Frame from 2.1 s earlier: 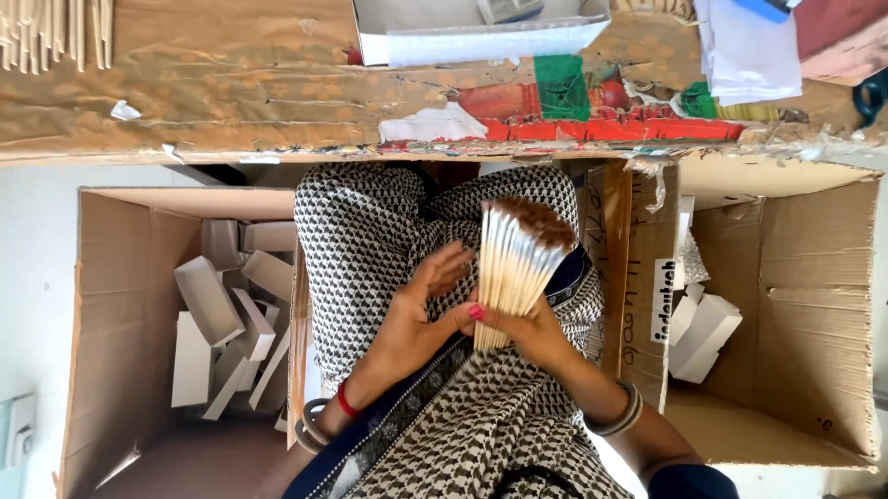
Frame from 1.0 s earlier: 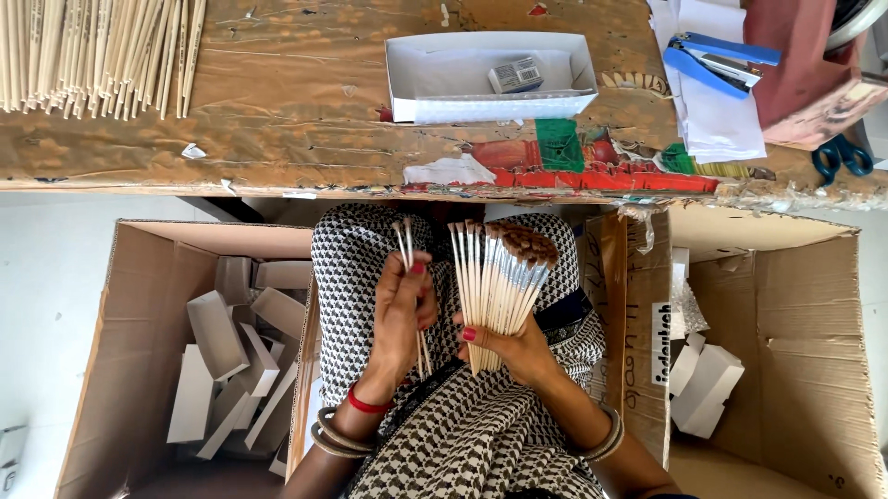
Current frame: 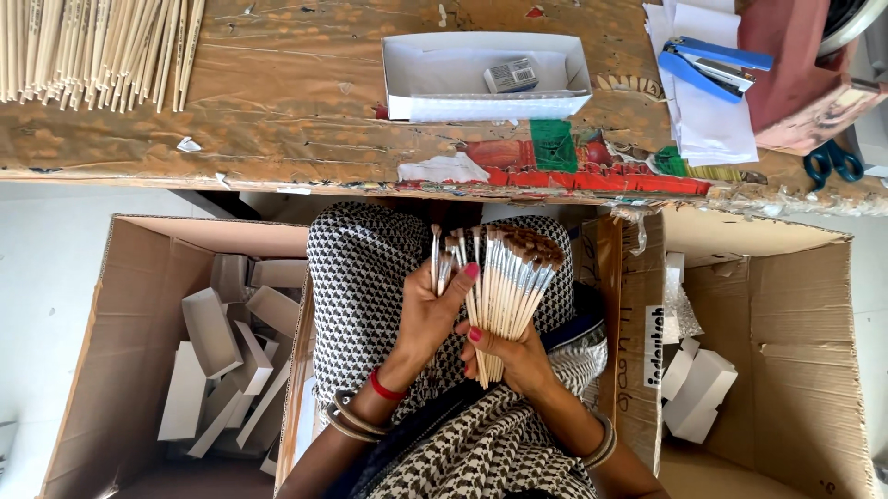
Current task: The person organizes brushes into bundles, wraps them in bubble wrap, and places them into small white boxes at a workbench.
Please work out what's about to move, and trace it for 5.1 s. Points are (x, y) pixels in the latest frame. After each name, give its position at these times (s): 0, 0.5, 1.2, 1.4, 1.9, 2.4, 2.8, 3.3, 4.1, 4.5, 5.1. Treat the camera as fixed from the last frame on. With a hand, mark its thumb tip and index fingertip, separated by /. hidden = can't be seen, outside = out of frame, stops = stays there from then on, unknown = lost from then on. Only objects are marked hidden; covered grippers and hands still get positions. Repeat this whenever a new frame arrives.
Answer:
bundle of wooden paintbrushes: (499, 299) (506, 295) (503, 292) (502, 293) (502, 290) (499, 289) (483, 290) stops
left hand: (462, 271)/(466, 286) (451, 266)/(457, 285) (441, 252)/(459, 262) (477, 264)/(480, 272) (465, 259)/(466, 273) (456, 257)/(454, 279) (472, 263)/(460, 264) (473, 264)/(467, 247) (476, 268)/(475, 258) (475, 262)/(472, 249) (471, 265)/(470, 261)
right hand: (475, 331)/(466, 322) (480, 326)/(472, 316) (486, 326)/(494, 299) (482, 323)/(478, 303) (483, 323)/(475, 307) (487, 321)/(481, 300) (478, 323)/(468, 311) (486, 321)/(482, 302) (486, 323)/(472, 311) (485, 324)/(469, 325) (490, 317)/(473, 314)

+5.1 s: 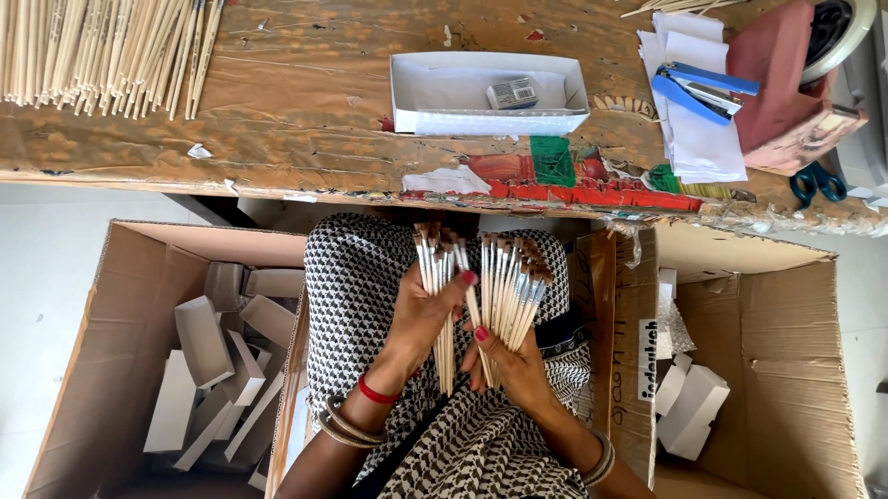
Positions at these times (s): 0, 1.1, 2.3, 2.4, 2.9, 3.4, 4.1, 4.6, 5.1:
bundle of wooden paintbrushes: (475, 302) (472, 311) (463, 316) (459, 312) (470, 314) (463, 315) (468, 324) (407, 325) (420, 333)
left hand: (465, 277)/(464, 273) (479, 285)/(478, 272) (475, 289)/(468, 270) (465, 286)/(453, 265) (485, 291)/(479, 268) (478, 294)/(461, 273) (496, 301)/(490, 288) (408, 295)/(408, 293) (456, 325)/(453, 319)
right hand: (483, 328)/(467, 325) (483, 341)/(470, 343) (493, 335)/(477, 338) (494, 336)/(478, 345) (491, 339)/(478, 322) (495, 336)/(481, 367) (501, 347)/(485, 381) (515, 326)/(500, 342) (504, 327)/(482, 341)

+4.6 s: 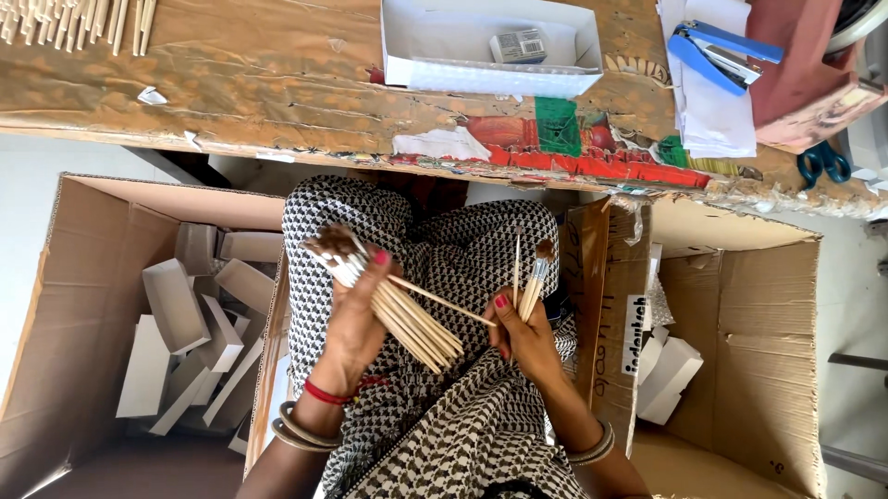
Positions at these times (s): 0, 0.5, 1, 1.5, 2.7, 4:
bundle of wooden paintbrushes: (388, 298) (403, 307) (406, 276) (409, 278) outside outside
small staple box: (518, 46) (518, 46) (518, 46) (518, 46) hidden (472, 43)
left hand: (390, 267)/(390, 265) (440, 299)/(437, 292) (439, 267)/(434, 252) (435, 266)/(414, 254) (426, 59)/(442, 10) (447, 66)/outside
right hand: (500, 299)/(485, 315) (490, 301)/(467, 315) (472, 308)/(451, 328) (470, 297)/(455, 316) (442, 66)/outside (481, 67)/outside

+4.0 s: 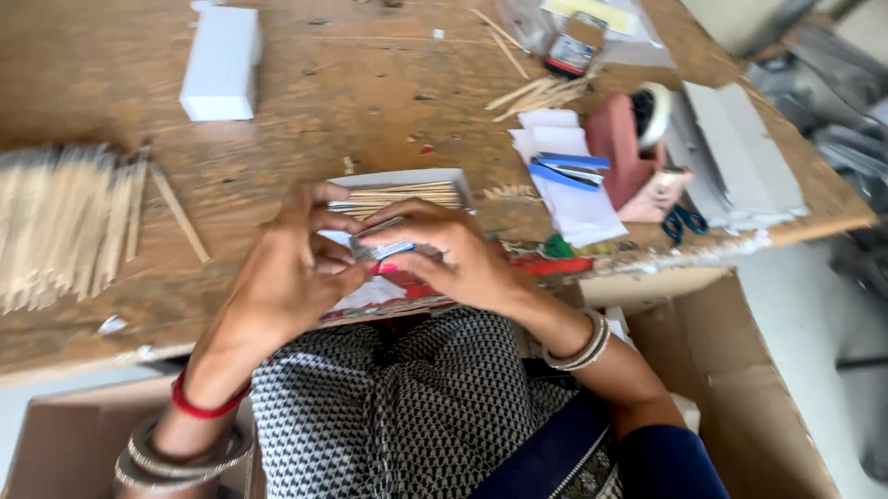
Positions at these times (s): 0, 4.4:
small staple box: (384, 249) (580, 216)

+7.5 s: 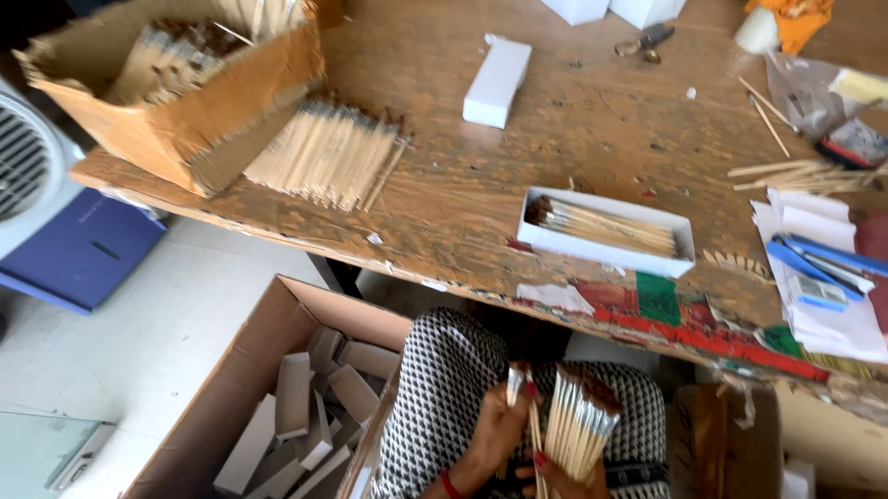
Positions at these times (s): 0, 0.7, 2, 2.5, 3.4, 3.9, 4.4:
bundle of wooden paintbrushes: (572, 430) (567, 446) (566, 451) (556, 443) (549, 436) (559, 426) (550, 400)
left hand: (529, 387)/(534, 402) (511, 396)/(525, 415) (530, 407)/(529, 420) (531, 395)/(524, 388) (545, 399)/(543, 387) (538, 374)/(535, 380) (550, 375)/(531, 358)

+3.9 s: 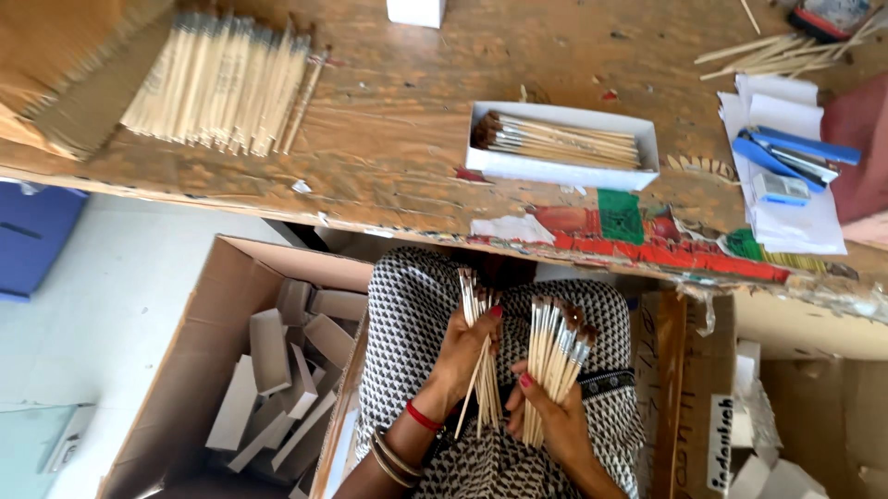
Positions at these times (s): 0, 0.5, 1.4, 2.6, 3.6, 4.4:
bundle of wooden paintbrushes: (527, 363) (518, 338) (521, 342) (524, 380) stops
left hand: (504, 315)/(502, 320) (515, 315)/(496, 298) (511, 312)/(507, 314) (520, 352)/(501, 332) (521, 355)/(516, 344) (537, 364)/(535, 356)
right hand: (523, 377)/(512, 363) (517, 350)/(508, 359) (517, 355)/(520, 344) (522, 401)/(507, 398) (525, 401)/(507, 412) (532, 405)/(513, 424)

